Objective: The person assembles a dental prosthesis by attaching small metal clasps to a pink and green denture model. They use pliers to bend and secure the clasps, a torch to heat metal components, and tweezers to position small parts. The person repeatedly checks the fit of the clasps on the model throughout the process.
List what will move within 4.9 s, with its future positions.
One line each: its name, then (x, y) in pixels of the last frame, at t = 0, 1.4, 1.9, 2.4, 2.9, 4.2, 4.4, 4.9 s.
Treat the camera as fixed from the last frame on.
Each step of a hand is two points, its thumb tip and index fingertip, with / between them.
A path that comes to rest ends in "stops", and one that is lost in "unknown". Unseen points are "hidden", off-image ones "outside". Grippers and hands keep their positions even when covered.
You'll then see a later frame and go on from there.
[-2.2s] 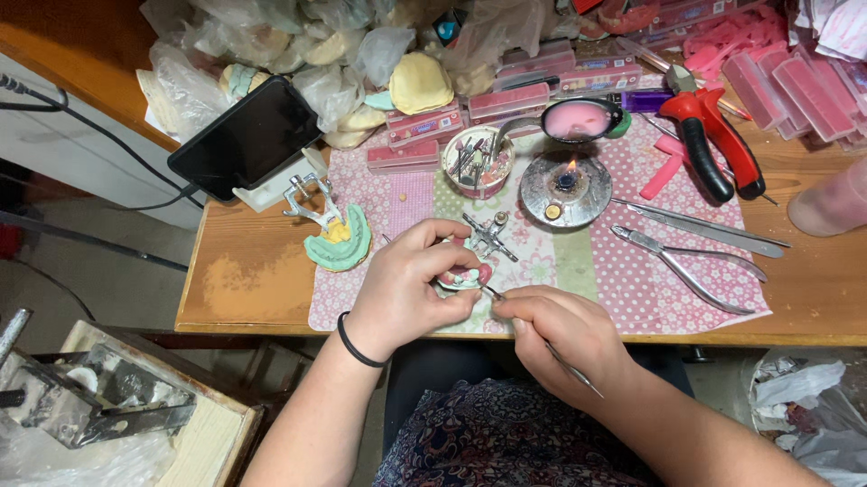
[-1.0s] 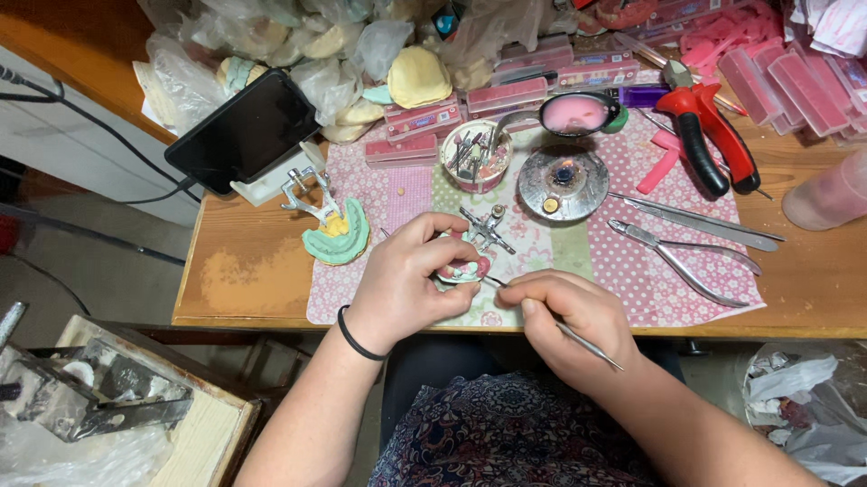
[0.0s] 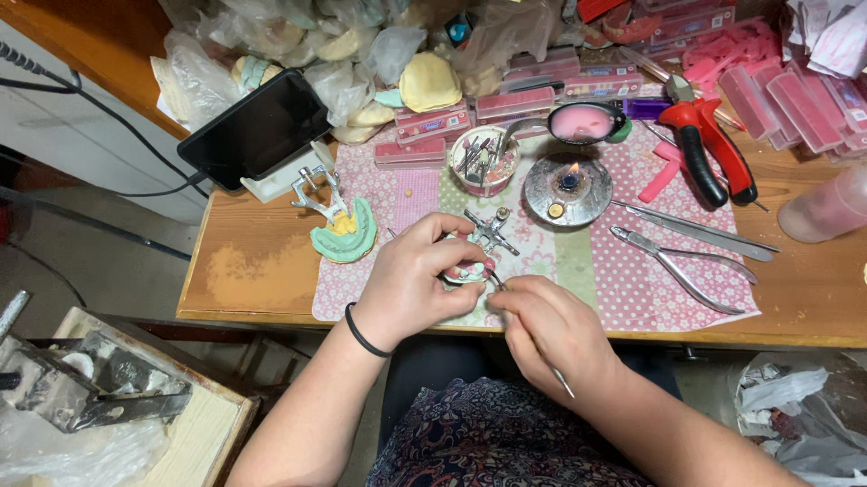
thin metal wax carver: (532, 335) (539, 322) (517, 339) (547, 326) (526, 332) (515, 270) (549, 289) (646, 105)
left hand: (479, 284)/(486, 263) (476, 283)/(482, 260) (477, 281)/(483, 260) (475, 283)/(483, 260) (476, 281)/(482, 260) (478, 281)/(473, 259) stops
right hand: (511, 310)/(494, 302) (517, 296)/(496, 297) (498, 312)/(485, 300) (523, 299)/(504, 303) (511, 303)/(496, 298) (491, 266)/(499, 266) (515, 268)/(528, 277) (599, 100)/(617, 97)

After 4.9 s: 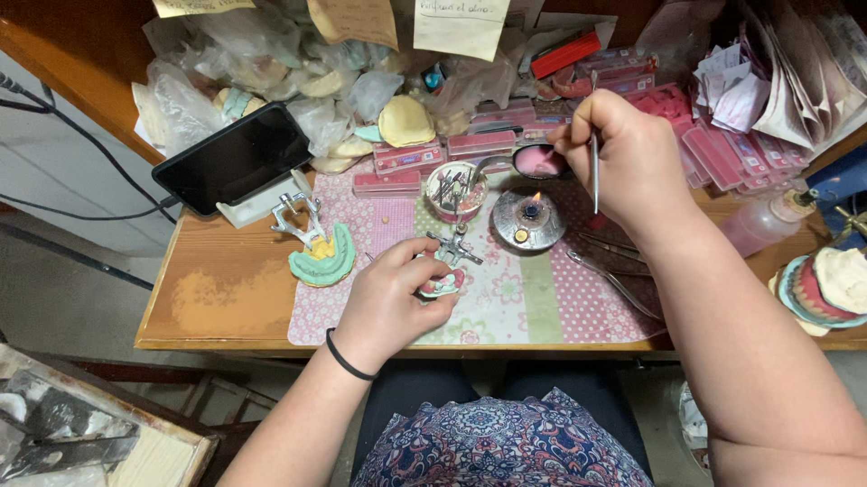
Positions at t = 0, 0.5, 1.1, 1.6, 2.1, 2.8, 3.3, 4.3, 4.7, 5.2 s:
thin metal wax carver: (593, 149) (583, 285) (515, 287) (538, 287) (657, 189) (632, 194) (588, 238) (601, 126) (663, 190) (631, 249)
left hand: (450, 294)/(447, 275) (444, 283)/(439, 264) (446, 286)/(445, 271) (451, 291)/(452, 275) (454, 295)/(453, 278) (455, 297)/(455, 280) (455, 296)/(455, 280) (456, 296)/(457, 281) (460, 304)/(454, 261) (460, 309)/(439, 248)
right hand: (556, 143)/(570, 141) (531, 256)/(555, 263) (510, 270)/(516, 278) (527, 280)/(526, 282) (590, 185)/(625, 187) (586, 212)/(612, 191) (562, 240)/(577, 231) (566, 150)/(593, 128) (666, 185)/(644, 172) (652, 265)/(636, 263)

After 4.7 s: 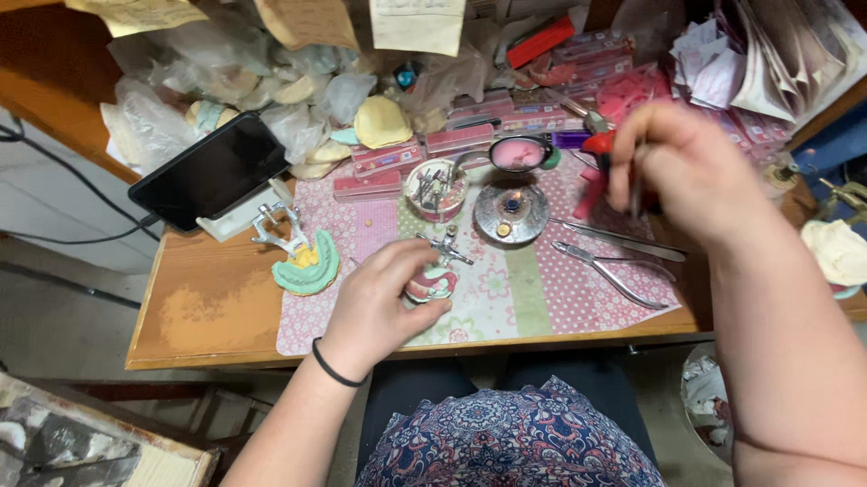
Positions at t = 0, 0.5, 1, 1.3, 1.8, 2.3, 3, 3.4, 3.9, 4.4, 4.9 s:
pink and green denture model on metal hinge: (432, 281) (431, 275) (410, 273) (408, 263) (414, 262) (415, 261) (417, 264) (405, 274) (405, 269) (410, 273) (413, 276)
thin metal wax carver: (637, 176) (614, 236) (617, 225) stops
flat steel scalpel: (630, 242) (630, 242) (630, 242) (630, 242) (630, 242) (630, 242) (630, 242) (630, 242) (630, 242) (630, 242) (607, 222)
plastic torch bottle with pink liquid: (775, 183) (775, 183) (775, 183) (702, 228) (480, 296) (482, 297) (485, 294) (652, 243) (740, 204) (732, 213) (732, 213)
left hand: (446, 302)/(437, 260) (446, 307)/(422, 248) (441, 302)/(405, 250) (443, 286)/(398, 237) (444, 282)/(393, 229) (441, 281)/(392, 227) (444, 285)/(393, 227) (436, 304)/(402, 237) (439, 292)/(397, 238) (446, 294)/(404, 242) (446, 298)/(407, 244)
right hand: (642, 170)/(619, 159) (637, 250)/(620, 249) (724, 204)/(816, 167) (660, 224)/(729, 197) (456, 326)/(478, 264) (459, 332)/(476, 270) (465, 327)/(479, 269) (645, 260)/(672, 208) (742, 211)/(789, 205) (631, 249)/(624, 248) (624, 248)/(631, 246)

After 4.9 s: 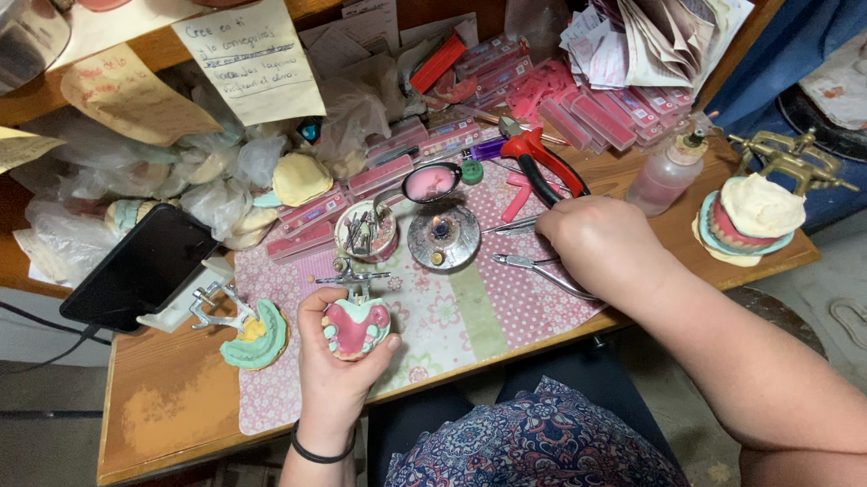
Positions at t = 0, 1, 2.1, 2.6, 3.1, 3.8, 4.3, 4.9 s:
flat steel scalpel: (526, 230) (387, 318) (390, 323) (386, 325) (383, 325) (382, 325) (383, 323) (437, 283)
right hand: (559, 244)/(565, 241) (410, 334)/(425, 325) (400, 335)/(435, 326) (395, 337)/(430, 330) (390, 327)/(422, 337) (388, 324)/(417, 339) (383, 324)/(418, 347) (451, 295)/(457, 299)

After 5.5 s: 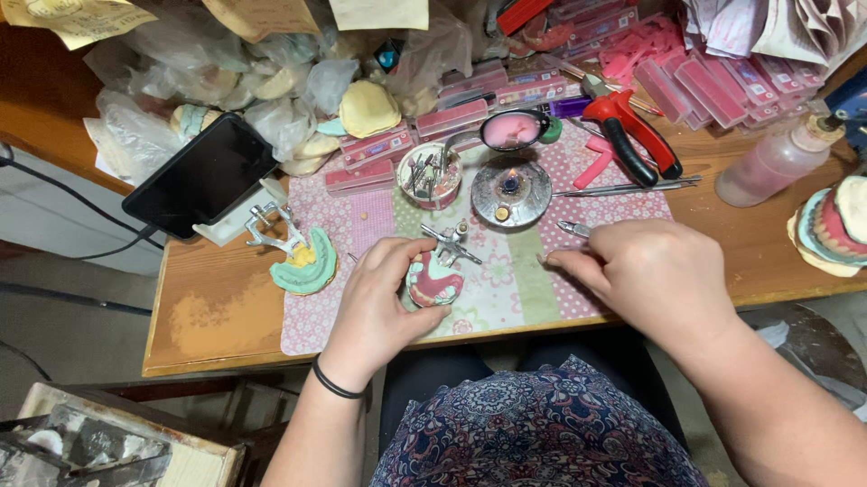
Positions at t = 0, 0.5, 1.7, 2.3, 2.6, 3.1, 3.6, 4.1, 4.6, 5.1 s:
pink and green denture model on metal hinge: (435, 279) (434, 272) (433, 270) (428, 264) (417, 264) stops
flat steel scalpel: (547, 262) (547, 261) hidden (641, 197) (567, 206) (534, 250) stops
silver steel pliers: (577, 230) (577, 230) (577, 230) (577, 230) (577, 230) (604, 245) (648, 231) (599, 237) (593, 243) (590, 247)
left hand: (442, 310)/(434, 247) (443, 310)/(421, 241) (442, 304)/(420, 237) (431, 296)/(410, 236) (416, 296)/(398, 236) (370, 306)/(361, 277) (318, 285)/(313, 284) (339, 280)/(346, 262) (332, 292)/(347, 270) (328, 278)/(334, 248)
right hand: (555, 257)/(619, 272) (551, 260)/(546, 250) (730, 209)/(737, 236) (620, 212)/(606, 207) (610, 210)/(634, 213) (627, 258)/(634, 262) (661, 252)/(647, 279) (605, 252)/(580, 270) (599, 256)/(577, 275) (594, 259)/(574, 280)

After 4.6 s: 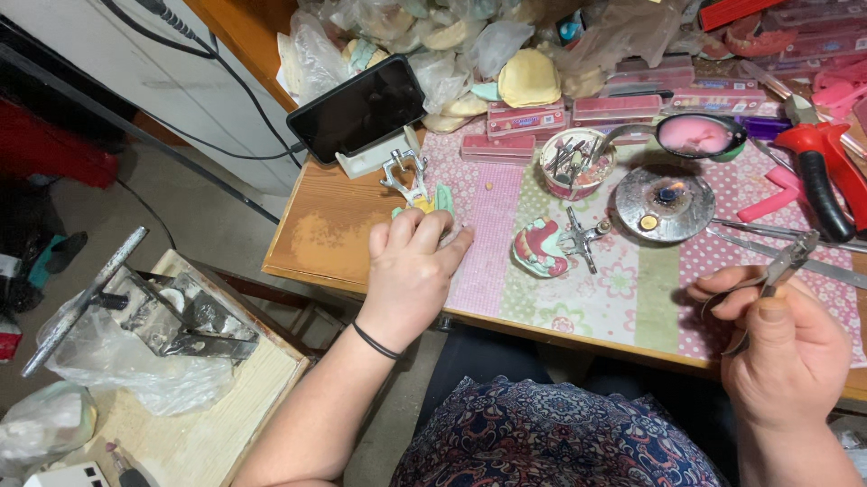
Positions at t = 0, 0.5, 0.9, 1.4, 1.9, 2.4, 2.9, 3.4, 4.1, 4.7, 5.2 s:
silver steel pliers: (768, 281) (761, 283) (757, 284) (752, 287) (750, 287) (753, 285) (723, 305) (617, 291) (628, 291) (605, 314) (601, 319)
short thin metal wire: hidden hidden hidden hidden (468, 249) (468, 271) (468, 299) (564, 324) (578, 312) (570, 291) (573, 298)
left hand: (451, 249)/(471, 233) (453, 234)/(468, 207) (465, 237)/(475, 209) (469, 245)/(477, 216) (443, 259)/(459, 239) (483, 315)/(472, 264) (463, 305)/(459, 301) (557, 330)/(553, 323) (591, 329)/(582, 294) (556, 300)/(547, 300) (566, 312)/(557, 314)
right hand: (768, 298)/(721, 311) (762, 300)/(717, 315) (758, 303)/(715, 317) (753, 302)/(711, 318) (752, 302)/(710, 318) (748, 301)/(711, 317) (653, 326)/(677, 336) (582, 334)/(578, 323) (593, 318)/(593, 307) (606, 335)/(570, 329) (604, 336)/(567, 321)

